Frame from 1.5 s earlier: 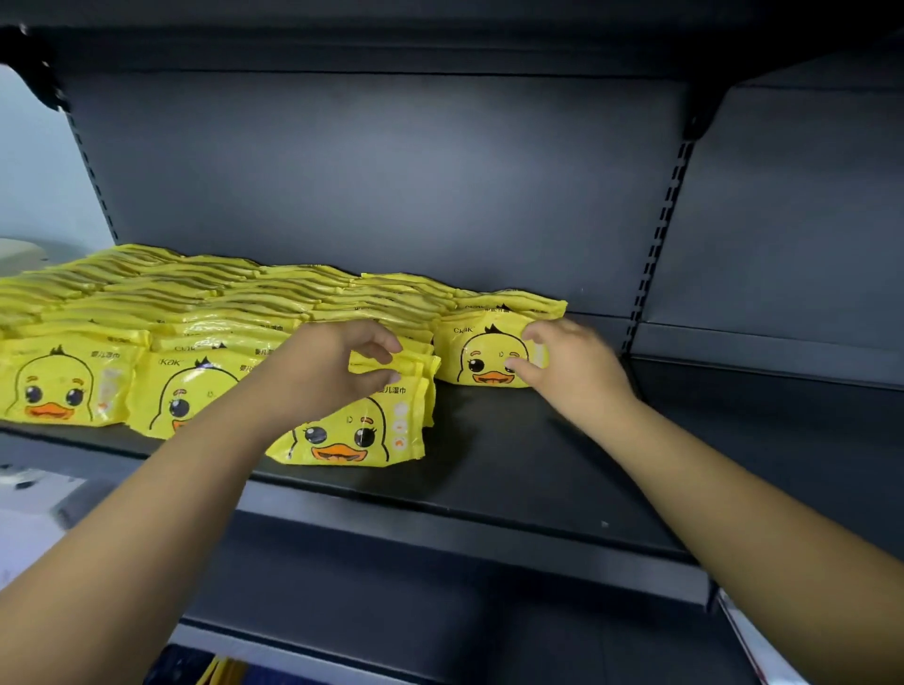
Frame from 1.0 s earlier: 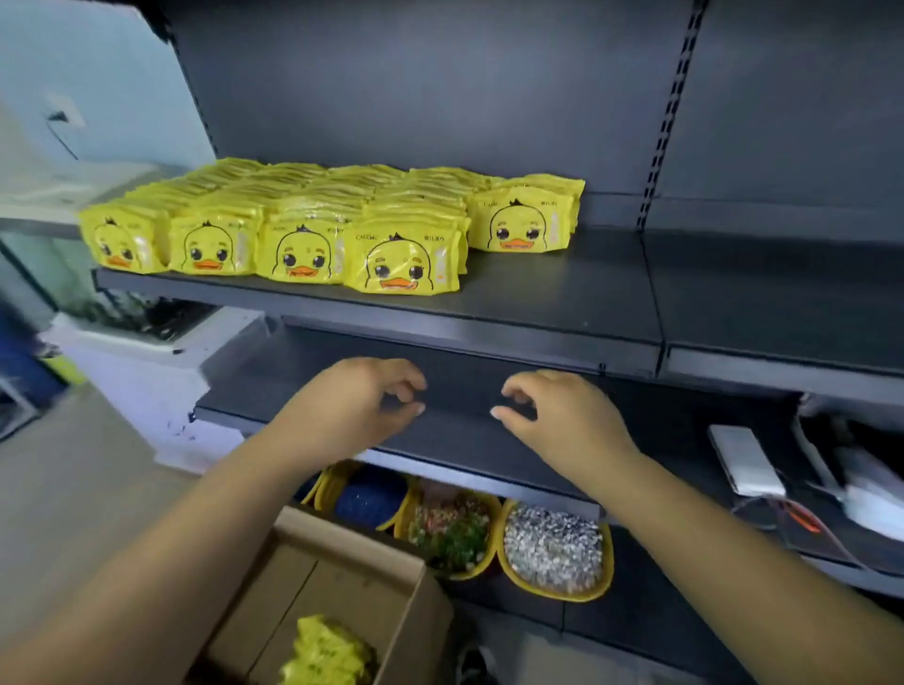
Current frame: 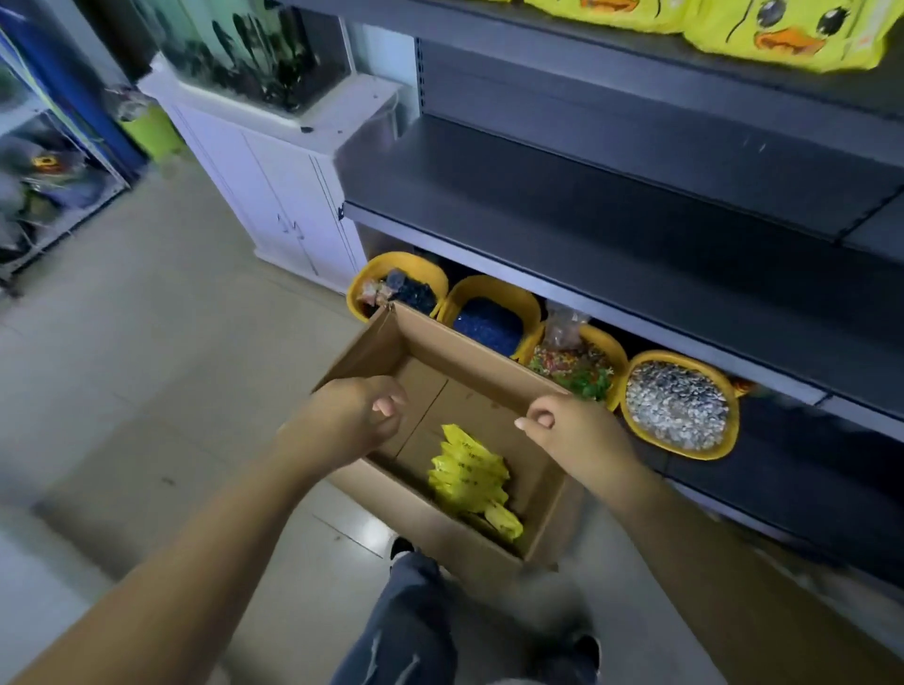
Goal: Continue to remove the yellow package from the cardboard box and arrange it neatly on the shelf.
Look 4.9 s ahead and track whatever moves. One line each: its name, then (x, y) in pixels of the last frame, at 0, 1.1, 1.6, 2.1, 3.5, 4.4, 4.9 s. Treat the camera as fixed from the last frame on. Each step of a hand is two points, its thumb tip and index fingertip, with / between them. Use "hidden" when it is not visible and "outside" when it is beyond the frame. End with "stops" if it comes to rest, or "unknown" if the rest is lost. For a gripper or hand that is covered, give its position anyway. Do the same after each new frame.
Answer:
yellow duck wipes pack: (468, 443) (465, 436) (477, 430) (498, 430) (496, 415) (521, 542) (670, 605)
yellow duck wipes pack: (469, 460) (469, 460) (469, 460) (471, 454) (432, 401) (394, 478) (462, 493)
left hand: (400, 406)/(408, 391) (429, 432)/(437, 431) (445, 439)/(450, 428) (458, 448)/(456, 447) (429, 411)/(425, 401) (388, 500)/(387, 475) (455, 508)/(448, 486)
right hand: (514, 411)/(524, 420) (468, 448)/(473, 442) (481, 439)/(491, 428) (499, 435)/(505, 438) (494, 417)/(493, 422) (521, 530)/(524, 519) (661, 564)/(668, 560)

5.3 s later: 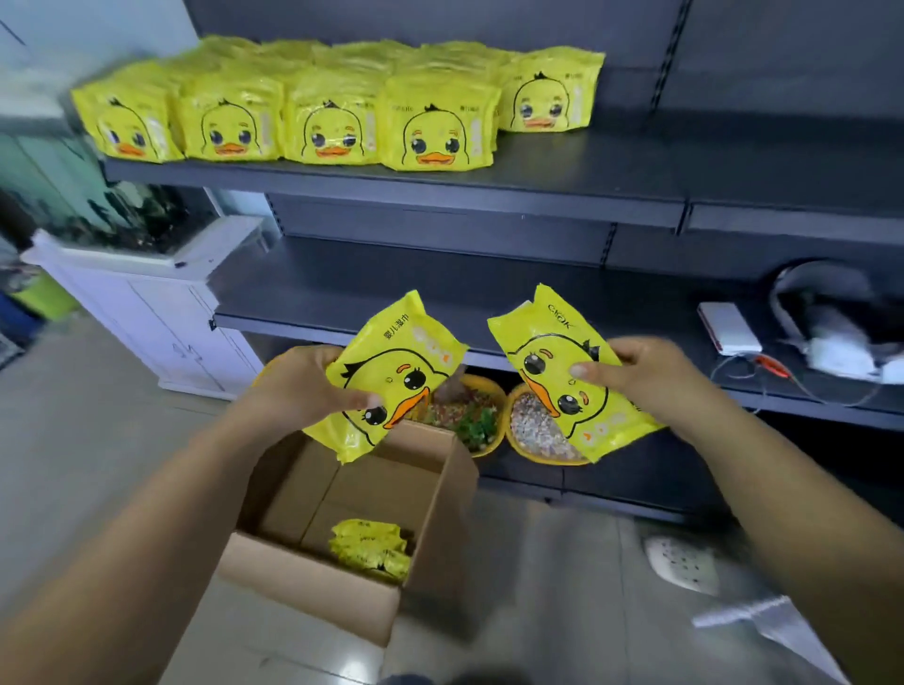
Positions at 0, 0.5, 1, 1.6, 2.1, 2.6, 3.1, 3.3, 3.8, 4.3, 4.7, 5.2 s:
yellow duck wipes pack: (568, 374) (661, 184) (591, 92) (541, 109) (552, 76) (552, 76) (552, 76) (552, 76) (552, 76) hidden hidden hidden
yellow duck wipes pack: (387, 376) (483, 226) (515, 147) (507, 162) (552, 138) (550, 129) (551, 116) stops
left hand: (385, 401)/(369, 384) (487, 239)/(477, 216) (515, 142)/(498, 125) (511, 146)/(495, 133) (557, 125)/(551, 98) (544, 98)/(537, 59) (514, 92)/(487, 96) (494, 136)/(470, 143) (347, 340)/(332, 345) (254, 524)/(251, 509) (283, 521)/(280, 516) (300, 511)/(298, 511)
right hand: (565, 365)/(573, 360) (655, 168)/(653, 167) (580, 89)/(618, 63) (536, 89)/(536, 70) (584, 96)/(576, 81) (577, 109)/(589, 83) (573, 68)/(578, 34) (516, 113)/(508, 96) (398, 288)/(392, 277) (361, 459)/(372, 445) (371, 459)/(381, 455) (368, 490)/(377, 490)

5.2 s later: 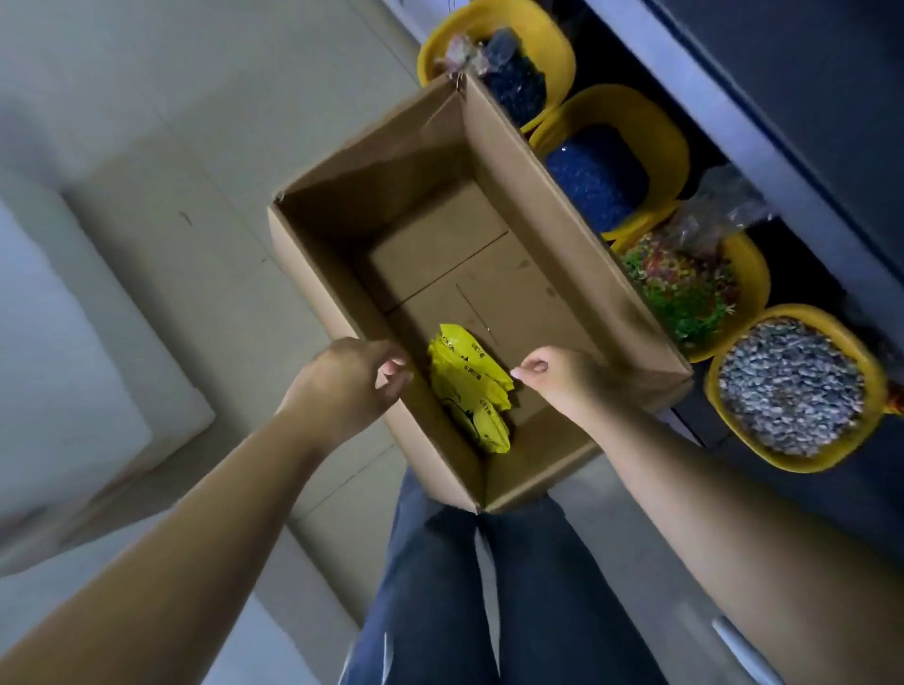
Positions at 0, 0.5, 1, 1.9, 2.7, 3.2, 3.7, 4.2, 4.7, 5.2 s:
yellow duck wipes pack: (476, 356) (471, 352) (521, 324) (533, 322) (611, 350) outside hidden hidden hidden hidden
yellow duck wipes pack: (469, 379) (469, 379) (483, 362) (467, 349) (446, 343) outside hidden hidden hidden hidden
left hand: (409, 367)/(408, 352) (444, 336)/(441, 325) (484, 350)/(475, 342) (463, 343)/(455, 327) (430, 363)/(452, 346) unknown
right hand: (511, 368)/(521, 367) (478, 358)/(484, 362) (542, 320)/(542, 335) (529, 316)/(536, 320) (607, 337)/(602, 335) (718, 581)/(717, 608) unknown

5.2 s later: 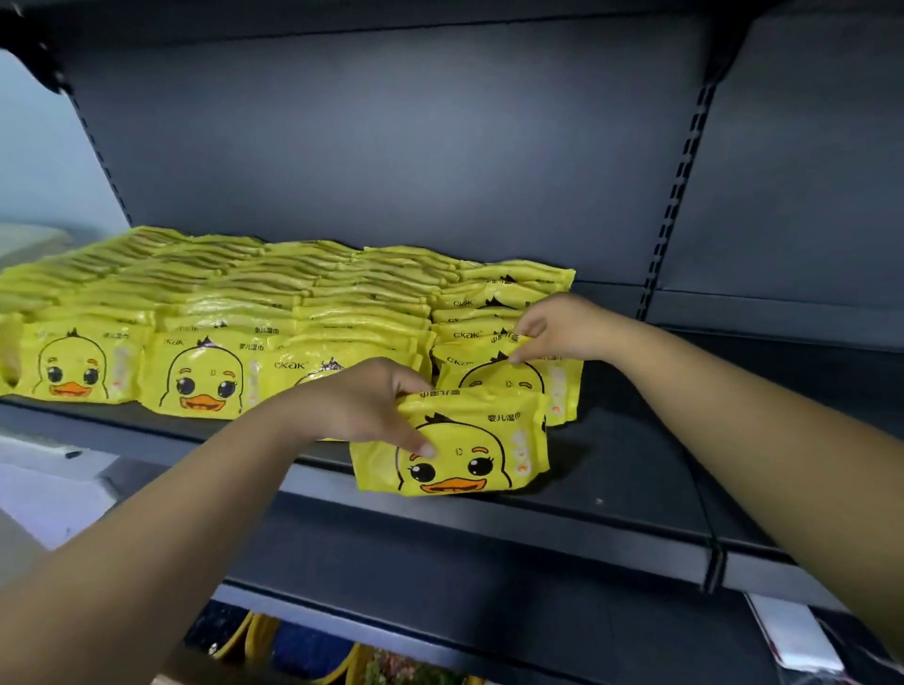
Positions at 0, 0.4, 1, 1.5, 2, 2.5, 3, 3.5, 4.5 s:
yellow duck wipes pack: (508, 379) (525, 354) (525, 354) hidden hidden hidden hidden hidden hidden
yellow duck wipes pack: (452, 443) (516, 422) (509, 400) (510, 363) stops
left hand: (435, 451)/(442, 428) (513, 427)/(502, 402) (473, 388)/(392, 342) (422, 372)/(358, 347) (415, 379)/(354, 352) (366, 449)/(340, 406) outside outside outside
right hand: (501, 355)/(509, 335) (545, 311)/(542, 314) (511, 414)/(544, 318) (461, 388)/(473, 308) (457, 387)/(469, 307) (422, 482)/(433, 419) outside outside outside

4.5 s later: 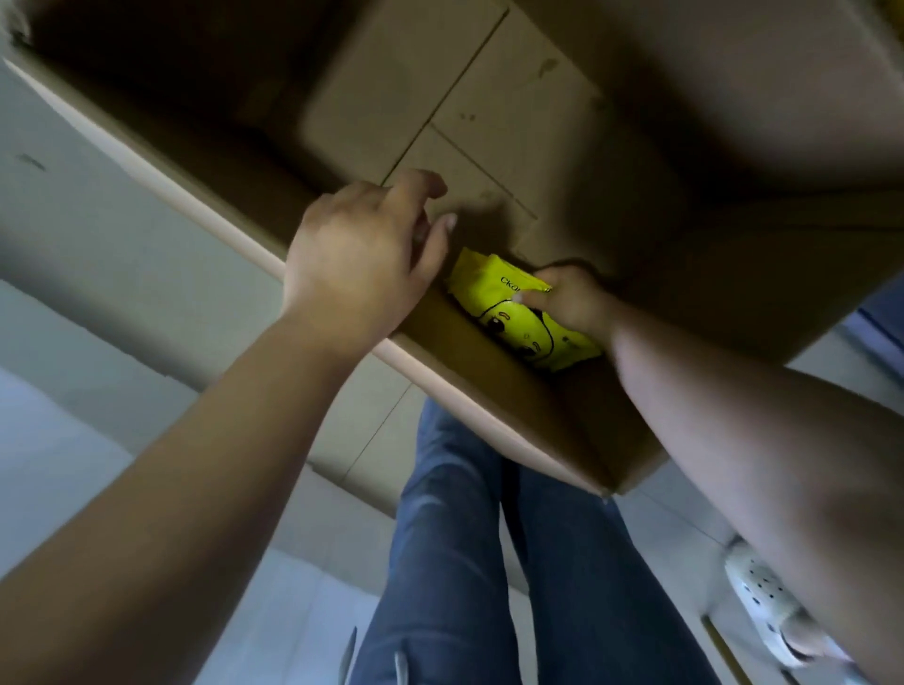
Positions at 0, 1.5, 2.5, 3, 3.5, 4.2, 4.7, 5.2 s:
yellow duck wipes pack: (520, 311) (644, 215) hidden hidden hidden hidden hidden hidden
left hand: (449, 211)/(423, 187) (526, 217)/(508, 186) unknown
right hand: (510, 297)/(510, 293) (641, 205)/(674, 187) unknown

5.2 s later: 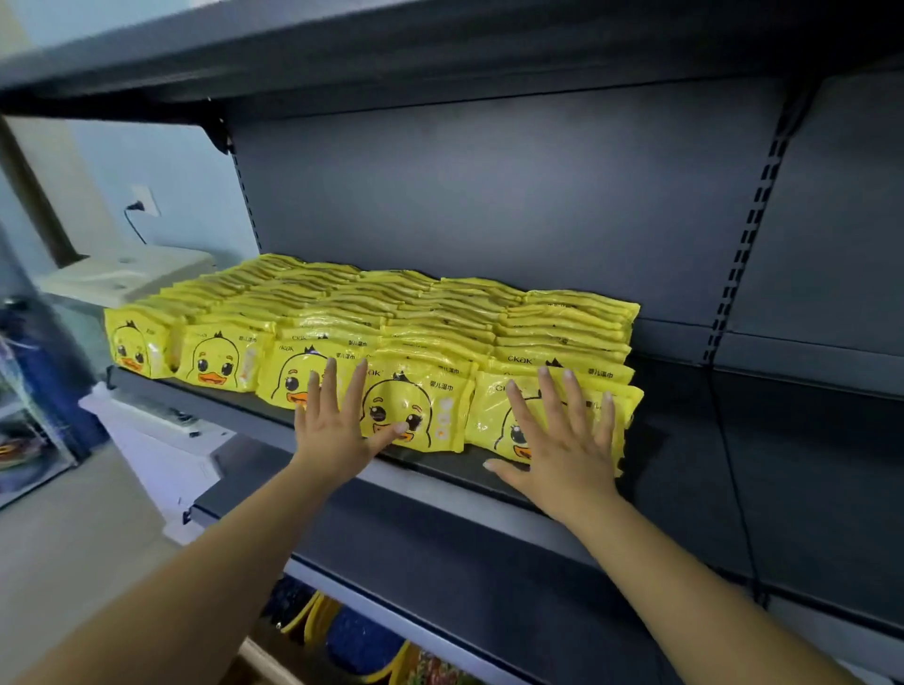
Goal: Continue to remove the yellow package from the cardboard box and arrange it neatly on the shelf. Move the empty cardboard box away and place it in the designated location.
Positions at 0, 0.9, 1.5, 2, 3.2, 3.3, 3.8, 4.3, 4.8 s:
left hand: (410, 423)/(357, 354) (376, 401)/(330, 334) (212, 424)/(213, 361) (261, 359)/(252, 305) (171, 326)/(180, 302) (173, 324)/(180, 299) (143, 330)/(160, 302) (51, 488)/(101, 458) outside/(61, 678)
right hand: (484, 444)/(515, 366) (400, 428)/(478, 353) (320, 422)/(359, 359) (349, 364)/(410, 366) (194, 361)/(251, 309) (211, 356)/(262, 304) (188, 363)/(250, 319) (103, 532)/(179, 514) outside

